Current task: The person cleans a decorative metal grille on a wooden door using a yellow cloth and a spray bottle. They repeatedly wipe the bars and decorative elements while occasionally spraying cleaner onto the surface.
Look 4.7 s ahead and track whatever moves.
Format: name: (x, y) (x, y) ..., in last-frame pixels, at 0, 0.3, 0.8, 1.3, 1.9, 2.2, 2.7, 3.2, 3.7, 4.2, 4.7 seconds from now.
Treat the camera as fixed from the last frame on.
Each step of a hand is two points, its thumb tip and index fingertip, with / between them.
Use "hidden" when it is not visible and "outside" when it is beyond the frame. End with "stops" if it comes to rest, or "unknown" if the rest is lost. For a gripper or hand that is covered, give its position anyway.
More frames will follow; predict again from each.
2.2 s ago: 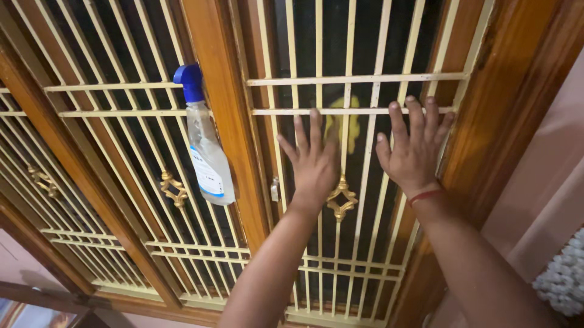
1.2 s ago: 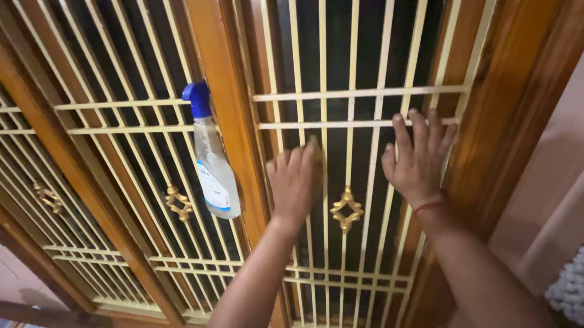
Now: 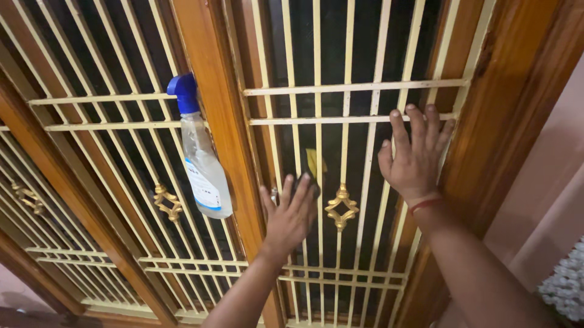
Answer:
yellow cleaning cloth: (314, 171) (308, 119) (313, 195) (289, 170) (289, 192) (289, 138) (296, 182) (302, 154) (303, 232) (300, 258) (300, 262)
left hand: (311, 202)/(312, 183) (309, 158)/(310, 139) (311, 222)/(315, 210) (286, 170)/(285, 154) (286, 207)/(278, 178) (275, 150)/(272, 116) (296, 205)/(293, 174) (277, 177)/(289, 143) (282, 261)/(300, 237) (298, 271)/(309, 254) (304, 264)/(307, 264)
right hand: (387, 143)/(395, 113) (387, 143)/(395, 113) (387, 143)/(395, 113) (387, 144)/(394, 115) (384, 143)/(392, 114) (386, 143)/(394, 113) (385, 144)/(393, 113) (386, 144)/(393, 114) (386, 145)/(395, 114) (385, 148)/(394, 114) (365, 190)/(371, 155)

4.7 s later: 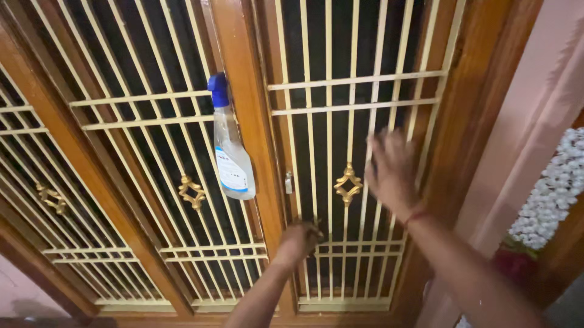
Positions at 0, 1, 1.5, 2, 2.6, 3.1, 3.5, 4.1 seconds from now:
yellow cleaning cloth: (312, 234) (329, 174) (307, 159) (319, 219) (334, 192) (336, 175) (350, 138) (360, 185)
left hand: (316, 235)/(318, 236) (329, 200)/(325, 189) (301, 203)/(301, 198) (301, 213)/(303, 214) (298, 191)/(302, 179) (318, 163)/(315, 134) (322, 166)/(318, 135) (324, 161)/(319, 130)
right hand: (367, 164)/(371, 134) (321, 150)/(340, 139) (297, 174)/(306, 156) (319, 232)/(319, 214) (337, 197)/(343, 176) (336, 183)/(331, 167) (355, 150)/(351, 135) (358, 193)/(346, 179)

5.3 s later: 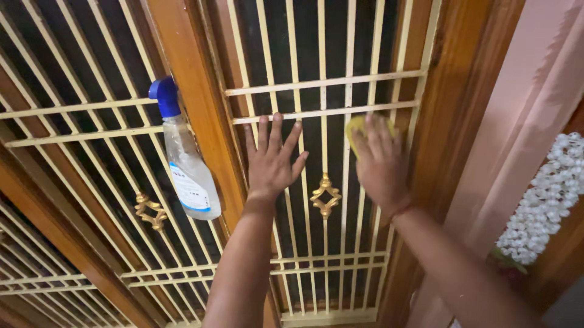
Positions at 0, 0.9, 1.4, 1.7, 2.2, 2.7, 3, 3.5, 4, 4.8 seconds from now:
yellow cleaning cloth: (365, 133) (378, 131) (377, 207) (378, 149) (376, 197) (366, 241) (364, 132) (355, 214) (362, 168) (350, 243)
left hand: (305, 151)/(299, 122) (305, 153)/(299, 124) (305, 152)/(297, 123) (306, 151)/(298, 124) (305, 153)/(297, 125) (305, 169)/(297, 141) stops
right hand: (363, 141)/(352, 123) (376, 146)/(377, 121) (368, 220)/(365, 193) (383, 151)/(385, 128) (367, 209)/(367, 187) (366, 237)/(371, 214) (364, 150)/(360, 130) (352, 227)/(355, 208) (368, 192)/(358, 168) (357, 255)/(344, 244)

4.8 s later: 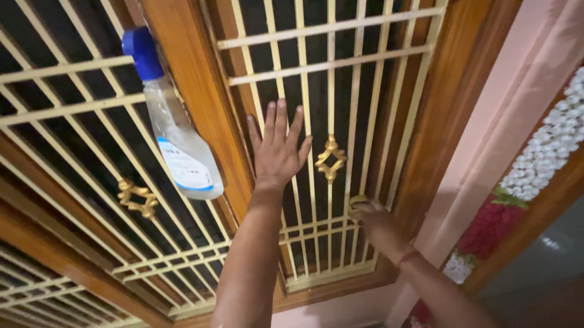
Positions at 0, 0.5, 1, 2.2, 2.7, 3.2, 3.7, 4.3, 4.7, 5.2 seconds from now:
yellow cleaning cloth: (360, 209) (397, 129) (376, 203) (333, 158) (329, 151) (324, 142) (333, 187) (356, 210) (368, 176) (378, 206)
left hand: (309, 137)/(299, 108) (311, 137)/(302, 109) (311, 138)/(301, 109) (308, 137)/(297, 109) (309, 137)/(299, 109) (308, 137)/(298, 109) (307, 138)/(296, 108) (319, 184)/(299, 157) (325, 232)/(315, 208) (323, 256)/(326, 223)
right hand: (367, 220)/(353, 211) (378, 144)/(370, 124) (373, 202)/(371, 192) (324, 177)/(314, 167) (325, 165)/(330, 146) (340, 154)/(331, 139) (326, 204)/(315, 195) (358, 225)/(350, 213) (386, 191)/(361, 180) (390, 214)/(381, 191)

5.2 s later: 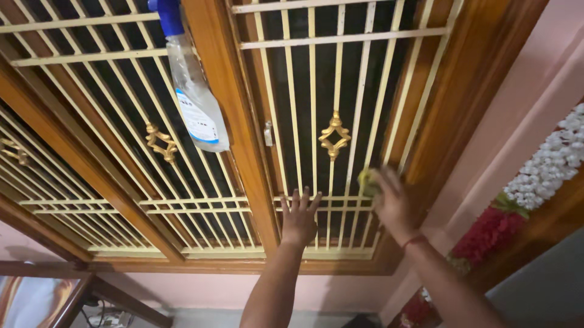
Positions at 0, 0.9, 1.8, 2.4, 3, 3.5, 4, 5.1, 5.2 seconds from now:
yellow cleaning cloth: (369, 182) (373, 187) (367, 79) (375, 83) (354, 180) (350, 180) (303, 190) (291, 195) (295, 197)
left hand: (310, 220)/(319, 191) (317, 227)/(319, 190) (325, 229)/(318, 190) (320, 229)/(316, 191) (321, 230)/(317, 190) (315, 225)/(315, 189) (291, 221)/(297, 192) (278, 218)/(281, 199) (283, 221)/(289, 202)
right hand: (379, 192)/(373, 168) (372, 201)/(370, 192) (377, 95)/(376, 80) (367, 90)/(369, 70) (358, 192)/(350, 184) (361, 197)/(355, 179) (305, 205)/(300, 192) (286, 213)/(278, 201) (302, 211)/(292, 196)

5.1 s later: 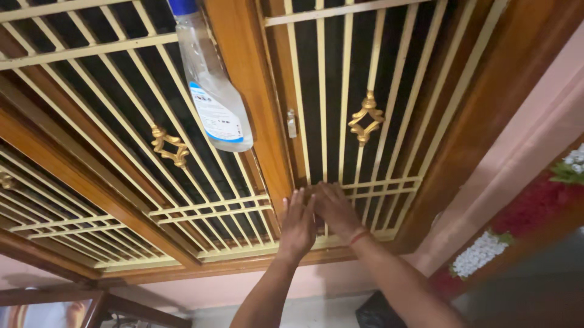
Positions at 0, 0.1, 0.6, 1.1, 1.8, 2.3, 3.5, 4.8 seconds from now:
yellow cleaning cloth: (319, 190) (324, 191) (410, 181) (406, 167) (391, 186) (312, 186) (373, 200) (414, 191)
left hand: (311, 215)/(312, 195) (316, 218)/(320, 197) (338, 212)/(338, 188) (341, 214)/(339, 188) (336, 219)/(332, 188) (305, 216)/(307, 197) (312, 240)/(320, 229) (335, 228)/(338, 226)
right hand: (316, 208)/(306, 197) (332, 205)/(320, 190) (427, 191)/(409, 172) (407, 177)/(399, 164) (409, 199)/(394, 177) (315, 199)/(308, 188) (377, 211)/(381, 182) (422, 206)/(412, 190)

